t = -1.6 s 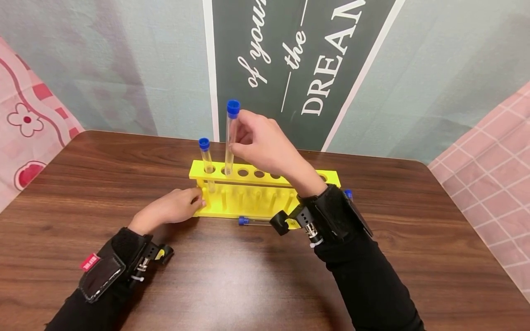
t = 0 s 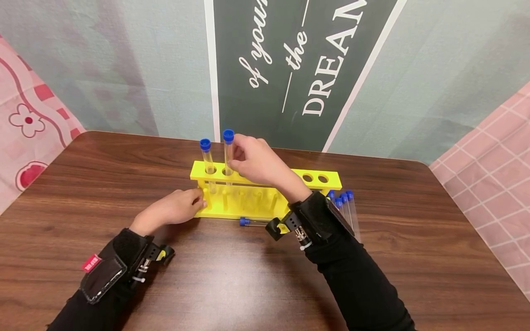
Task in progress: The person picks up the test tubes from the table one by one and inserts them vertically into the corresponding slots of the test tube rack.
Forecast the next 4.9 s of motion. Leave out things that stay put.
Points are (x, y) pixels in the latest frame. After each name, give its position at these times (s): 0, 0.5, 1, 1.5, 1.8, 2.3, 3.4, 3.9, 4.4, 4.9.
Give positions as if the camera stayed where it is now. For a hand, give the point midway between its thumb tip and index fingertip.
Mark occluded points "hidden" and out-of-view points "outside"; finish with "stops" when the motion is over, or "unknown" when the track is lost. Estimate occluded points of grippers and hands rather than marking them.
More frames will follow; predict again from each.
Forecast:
right hand: (232, 160) (234, 165) (234, 168) (235, 168) (235, 169) (236, 170) (246, 176) (254, 181) (264, 189) (272, 199)

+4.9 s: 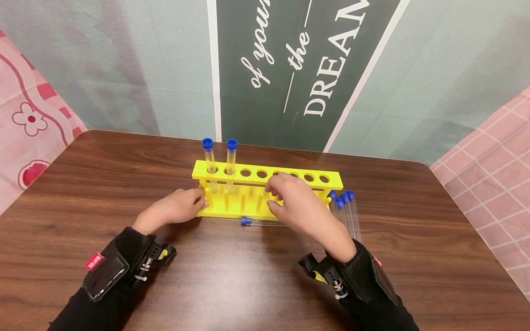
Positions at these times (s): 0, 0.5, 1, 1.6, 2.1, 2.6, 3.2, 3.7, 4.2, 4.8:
right hand: (273, 199) (277, 209) (277, 215) (273, 219) (272, 223) (272, 226) stops

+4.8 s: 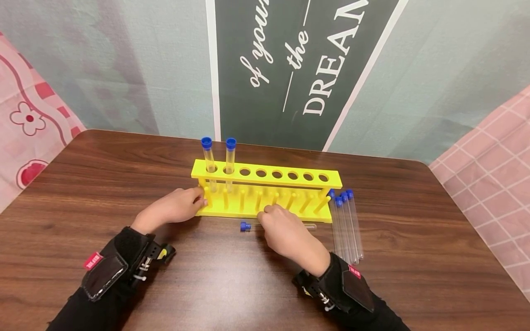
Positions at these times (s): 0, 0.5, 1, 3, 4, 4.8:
clear test tube with blue cap: (277, 226) (278, 227) (278, 228) (277, 222) (282, 217) (284, 208)
right hand: (270, 227) (270, 229) (270, 229) (277, 225) (286, 215) (291, 208)

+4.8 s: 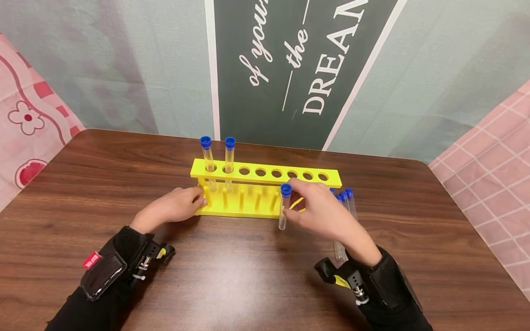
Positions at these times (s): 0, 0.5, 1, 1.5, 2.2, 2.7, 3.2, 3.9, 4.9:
clear test tube with blue cap: (284, 209) (287, 207) (290, 209) (291, 209) (291, 208) (290, 207) (289, 205) (286, 204) (275, 196)
right hand: (291, 208) (297, 205) (299, 208) (301, 208) (300, 208) (299, 207) (298, 205) (294, 203) (281, 196)

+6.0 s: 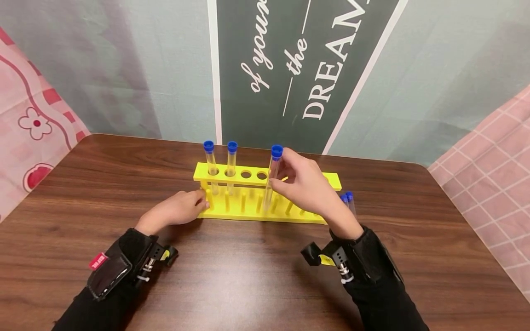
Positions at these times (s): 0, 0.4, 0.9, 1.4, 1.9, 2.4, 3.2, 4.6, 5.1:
clear test tube with blue cap: (271, 181) (271, 175) (268, 167) (263, 162) (260, 157) (258, 153) (254, 146) (249, 147) (249, 155)
right hand: (276, 176) (276, 169) (273, 164) (268, 158) (264, 152) (262, 148) (257, 140) (252, 141) (251, 149)

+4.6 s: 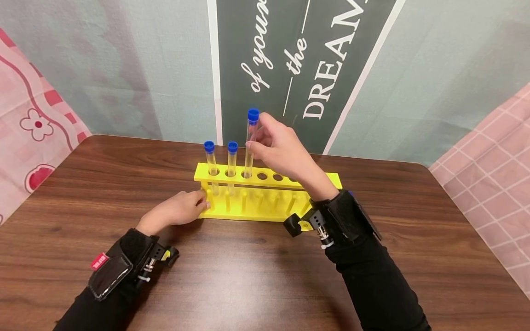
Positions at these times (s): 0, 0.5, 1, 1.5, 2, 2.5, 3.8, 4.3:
clear test tube with blue cap: (250, 145) (250, 153) (249, 160) (250, 165) (249, 167) stops
right hand: (253, 140) (252, 147) (253, 155) (253, 159) (254, 162) (254, 165) (255, 167) (261, 169)

